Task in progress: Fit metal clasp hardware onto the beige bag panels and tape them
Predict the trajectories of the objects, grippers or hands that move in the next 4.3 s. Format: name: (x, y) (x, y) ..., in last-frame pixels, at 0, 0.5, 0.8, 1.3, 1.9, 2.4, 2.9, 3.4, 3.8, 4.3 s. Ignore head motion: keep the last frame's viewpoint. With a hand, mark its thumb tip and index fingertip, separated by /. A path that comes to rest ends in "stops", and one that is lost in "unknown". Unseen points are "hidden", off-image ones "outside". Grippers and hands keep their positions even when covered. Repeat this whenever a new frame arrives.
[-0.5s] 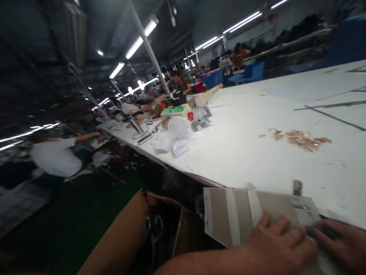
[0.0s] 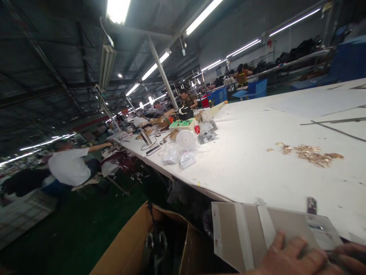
beige and burgundy bag panel with handles: (274, 241) (283, 248) (275, 233) (271, 229) (270, 228) (270, 227) (268, 226) (268, 224) (270, 226) (271, 226)
dark hand tool with taped end: hidden hidden (365, 242) (360, 239) (359, 239) (362, 245) (364, 253) (365, 246) (365, 248) (361, 247)
small metal backing plate: hidden hidden (345, 248) (340, 244) stops
left hand: outside outside/(346, 268) outside/(348, 259) outside/(349, 258) outside/(347, 256) outside/(346, 257) stops

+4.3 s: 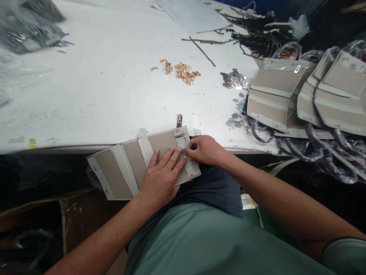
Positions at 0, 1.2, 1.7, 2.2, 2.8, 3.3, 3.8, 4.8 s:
beige and burgundy bag panel with handles: (145, 164) hidden hidden (145, 173) (149, 169) (148, 172) (146, 171) (142, 193)
dark hand tool with taped end: (194, 146) hidden hidden hidden (198, 142) (182, 144) (160, 141) hidden

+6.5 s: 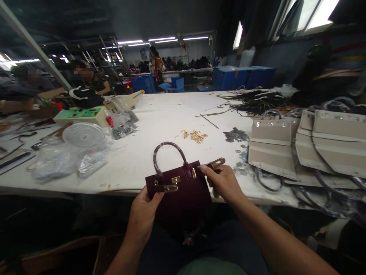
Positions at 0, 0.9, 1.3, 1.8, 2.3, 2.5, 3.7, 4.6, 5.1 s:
beige and burgundy bag panel with handles: (180, 202) (178, 190) (182, 205) (211, 210) (219, 205) (221, 203) stops
dark hand tool with taped end: (213, 180) (189, 197) (212, 162) (201, 165) (198, 170) (202, 161) (193, 185) (177, 179) (188, 185)
small metal backing plate: hidden hidden (163, 151) (186, 192) (190, 196) (194, 197) stops
left hand: (165, 188)/(162, 178) (165, 183)/(164, 171) (136, 183)/(121, 160) (174, 203)/(175, 189) (184, 198)/(186, 196) (187, 197)/(188, 198) stops
right hand: (201, 165)/(210, 181) (171, 210)/(176, 179) (189, 165)/(183, 138) (194, 180)/(183, 169) (196, 180)/(190, 172) (192, 163)/(193, 162) (201, 165)/(205, 179) (167, 177)/(177, 184) (185, 172)/(192, 184)

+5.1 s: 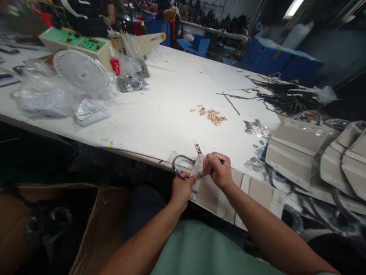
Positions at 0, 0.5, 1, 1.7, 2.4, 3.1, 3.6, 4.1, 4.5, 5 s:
beige and burgundy bag panel with handles: (236, 195) (239, 199) (240, 195) (233, 194) (232, 194) (233, 199) (234, 202) stops
dark hand tool with taped end: (209, 168) (214, 163) (212, 160) (238, 156) (266, 152) (240, 153) (219, 153) (209, 153) (206, 154) (206, 155)
small metal backing plate: hidden hidden hidden hidden hidden hidden (210, 158) (202, 157) stops
left hand: (197, 175)/(195, 179) (199, 176)/(196, 178) (202, 174)/(205, 160) (200, 167)/(203, 156) (199, 167)/(202, 156) unknown
right hand: (210, 153)/(213, 168) (209, 165)/(209, 164) (209, 162)/(208, 162) (207, 159)/(206, 157) (269, 161)/(262, 156) (180, 53)/(182, 64) (216, 159)/(210, 159) (205, 159)/(201, 158) stops

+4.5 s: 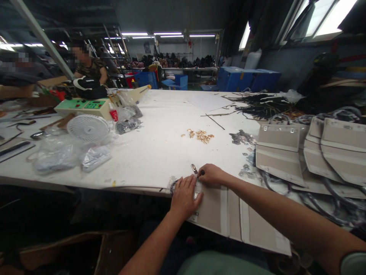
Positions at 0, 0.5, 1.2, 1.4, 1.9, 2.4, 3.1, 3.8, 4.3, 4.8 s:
beige and burgundy bag panel with handles: (234, 215) (236, 217) (240, 216) (240, 215) (239, 212) (238, 210) (236, 210) (235, 207) (237, 214) (235, 212)
dark hand tool with taped end: (201, 173) (202, 173) (206, 172) (207, 172) (210, 177) (209, 177) (221, 167) (208, 167) (207, 165) (198, 161)
left hand: (201, 193)/(198, 177) (201, 193)/(197, 178) (197, 178)/(194, 181) stops
right hand: (200, 178)/(197, 179) (200, 178)/(199, 177) (203, 180)/(202, 179) (204, 178)/(203, 178) (208, 182)/(205, 180) (207, 182)/(205, 180) (215, 157)/(213, 158) (208, 154)/(210, 165) (199, 155)/(205, 168) (189, 158)/(196, 167)

